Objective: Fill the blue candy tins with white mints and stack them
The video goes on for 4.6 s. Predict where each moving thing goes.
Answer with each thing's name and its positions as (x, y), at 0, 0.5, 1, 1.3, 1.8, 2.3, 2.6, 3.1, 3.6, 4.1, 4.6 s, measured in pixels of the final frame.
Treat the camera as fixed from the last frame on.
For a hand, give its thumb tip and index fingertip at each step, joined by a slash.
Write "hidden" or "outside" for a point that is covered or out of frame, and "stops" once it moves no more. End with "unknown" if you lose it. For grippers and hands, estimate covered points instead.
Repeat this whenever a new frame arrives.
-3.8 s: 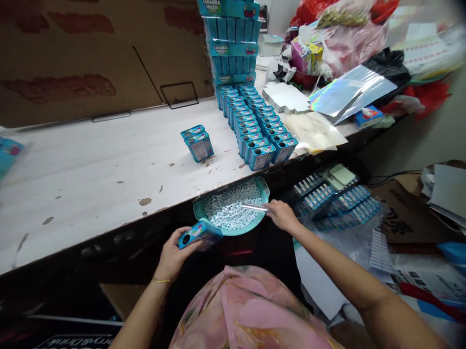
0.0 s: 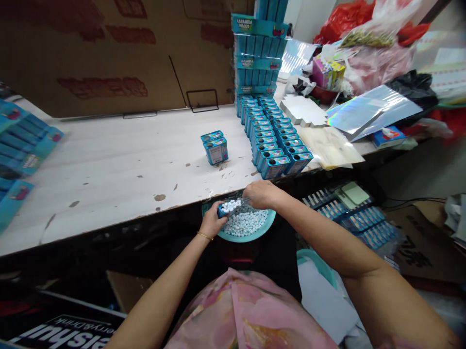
narrow metal scoop: (236, 204) (250, 202) (247, 208) (247, 205) (240, 202) (238, 203) (258, 203) (248, 209) (242, 203) (234, 204) (247, 200)
left hand: (228, 216)/(225, 204) (226, 214)/(222, 204) (231, 209)/(226, 205) (220, 217)/(216, 207) (229, 214)/(228, 203) (229, 215)/(227, 204) (227, 213)/(223, 203) (225, 213)/(220, 204) (225, 215)/(222, 205) stops
right hand: (251, 203)/(247, 199) (265, 203)/(260, 202) (250, 213)/(245, 208) (257, 212)/(252, 206) (254, 205)/(247, 199) (253, 201)/(248, 199) (272, 206)/(266, 201) (250, 214)/(247, 209) (257, 207)/(249, 201) (247, 204)/(244, 204) (262, 202)/(255, 197)

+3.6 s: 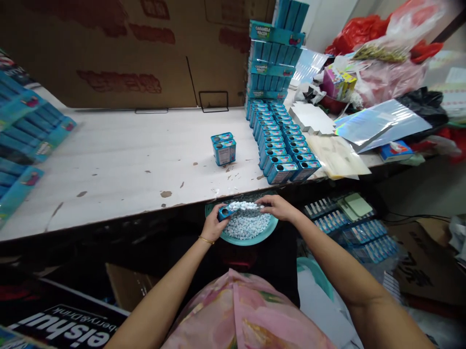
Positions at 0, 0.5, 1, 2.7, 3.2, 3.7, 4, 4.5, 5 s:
narrow metal scoop: (247, 207) (240, 207) (253, 203) (256, 211) (256, 217) (254, 217) (253, 217) (266, 215) (252, 213)
blue candy tin: (226, 212) (230, 212) (230, 213) (233, 148) stops
blue candy tin: hidden hidden hidden hidden hidden outside outside (178, 304) (198, 241)
left hand: (229, 217)/(227, 206) (231, 217)/(230, 206) (234, 218)/(230, 207) (224, 161)/(202, 137) outside outside outside (174, 323)/(192, 275) (197, 246)/(189, 234)
right hand: (262, 212)/(254, 205) (253, 207)/(250, 207) (268, 207)/(261, 201) (269, 217)/(263, 209) (262, 226)/(263, 219) (260, 225)/(261, 218) (259, 225)/(258, 218) (276, 220)/(271, 213) (250, 217)/(248, 211)

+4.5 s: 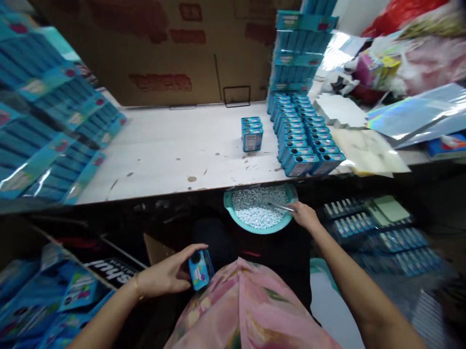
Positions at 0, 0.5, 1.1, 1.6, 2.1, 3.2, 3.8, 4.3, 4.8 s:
narrow metal scoop: (282, 207) (267, 204) (264, 196) (260, 196) (260, 196) (264, 194) (259, 194) (262, 204) (264, 196)
blue candy tin: (200, 269) (217, 221) (245, 199) (248, 200) (250, 200) (240, 197) (247, 199) (235, 198) (239, 198)
left hand: (196, 282)/(212, 248) (216, 224)/(210, 214) (250, 205)/(246, 195) (251, 205)/(248, 196) (252, 205)/(249, 196) (242, 202)/(237, 194) (250, 204)/(247, 195) (238, 203)/(231, 195) (241, 203)/(236, 195)
right hand: (292, 212)/(287, 206) (266, 208)/(264, 203) (278, 203)/(272, 196) (275, 197)/(270, 196) (270, 196)/(267, 192) (276, 203)/(271, 195) (271, 196)/(269, 194) (266, 209)/(264, 204) (275, 203)/(270, 197)

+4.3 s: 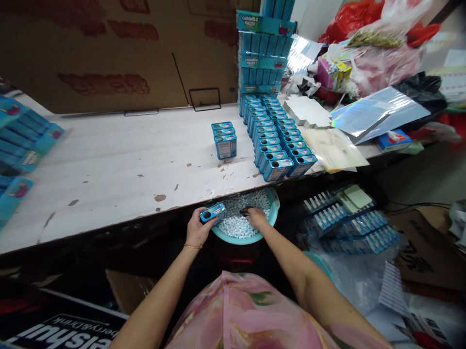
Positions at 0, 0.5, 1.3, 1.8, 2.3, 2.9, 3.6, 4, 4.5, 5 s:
narrow metal scoop: (244, 212) (243, 206) (237, 207) (245, 211) (247, 205) (237, 207) (255, 213) (247, 214) (236, 211) (255, 198)
blue candy tin: (213, 213) (217, 212) (226, 210) (216, 211) (218, 210) (228, 210) (223, 213) (212, 214) (226, 214) (219, 206)
left hand: (216, 218)/(208, 210) (220, 218)/(214, 209) (231, 215)/(225, 206) (220, 214)/(212, 206) (222, 214)/(215, 206) (232, 215)/(229, 206) (225, 218)/(220, 209) (216, 219)/(208, 211) (228, 218)/(224, 208) (224, 211)/(216, 200)
right hand: (248, 218)/(246, 212) (256, 212)/(250, 205) (251, 207)/(249, 207) (249, 218)/(245, 212) (259, 213)/(254, 206) (252, 206)/(249, 205) (267, 215)/(262, 212) (255, 218)/(251, 212) (250, 214)/(245, 211) (273, 207)/(266, 198)

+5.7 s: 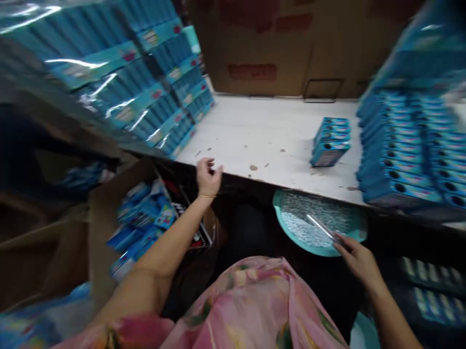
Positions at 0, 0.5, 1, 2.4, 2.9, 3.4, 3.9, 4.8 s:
narrow metal scoop: (322, 228) (312, 225) (318, 228) (322, 213) (330, 214) (311, 216) (321, 209) (320, 209)
blue candy tin: hidden hidden (175, 211) (301, 208) (301, 209) (283, 200) (295, 205) (303, 208)
left hand: (221, 168)/(213, 160) (185, 235)/(184, 227) (172, 219)/(167, 206) (301, 215)/(306, 204) (302, 215)/(305, 205) (283, 205)/(279, 194) (295, 210)/(296, 200) (302, 213)/(306, 202)
right hand: (333, 244)/(331, 234) (319, 236)/(319, 230) (328, 240)/(327, 234) (342, 225)/(331, 215) (352, 224)/(343, 219) (307, 222)/(306, 215) (336, 225)/(330, 212) (340, 215)/(332, 211)

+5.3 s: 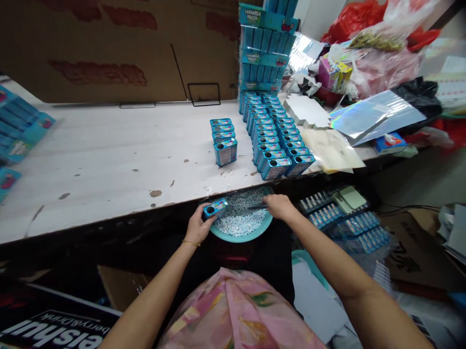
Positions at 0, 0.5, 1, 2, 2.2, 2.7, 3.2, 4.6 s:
narrow metal scoop: (256, 205) (240, 210) (234, 206) (242, 212) (242, 210) (237, 205) (236, 205) (232, 207)
blue candy tin: (216, 208) (205, 211) (221, 210) (211, 209) (206, 212) (219, 210) stops
left hand: (217, 215)/(212, 205) (207, 216)/(201, 206) (222, 215)/(222, 203) (213, 214)/(207, 205) (208, 217)/(202, 207) (221, 215)/(220, 205) stops
right hand: (266, 207)/(261, 205) (248, 214)/(244, 207) (249, 208)/(242, 202) (249, 215)/(245, 211) (243, 217)/(241, 211) (251, 210)/(245, 204) (251, 206)/(248, 205) (245, 210)/(244, 209)

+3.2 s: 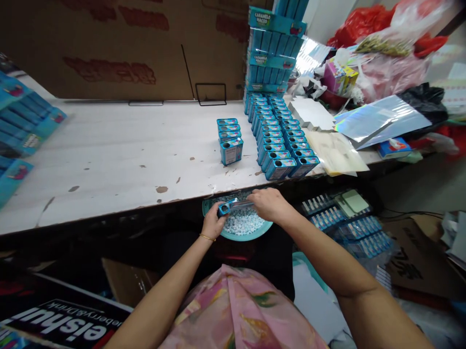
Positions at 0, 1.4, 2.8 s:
narrow metal scoop: (240, 204) (236, 206) (265, 207)
blue candy tin: (226, 207) (226, 210) (229, 180)
left hand: (227, 214)/(226, 204) (226, 216)/(226, 204) (227, 187)/(224, 176)
right hand: (255, 205)/(253, 204) (249, 209)/(248, 208) (277, 214)/(273, 206)

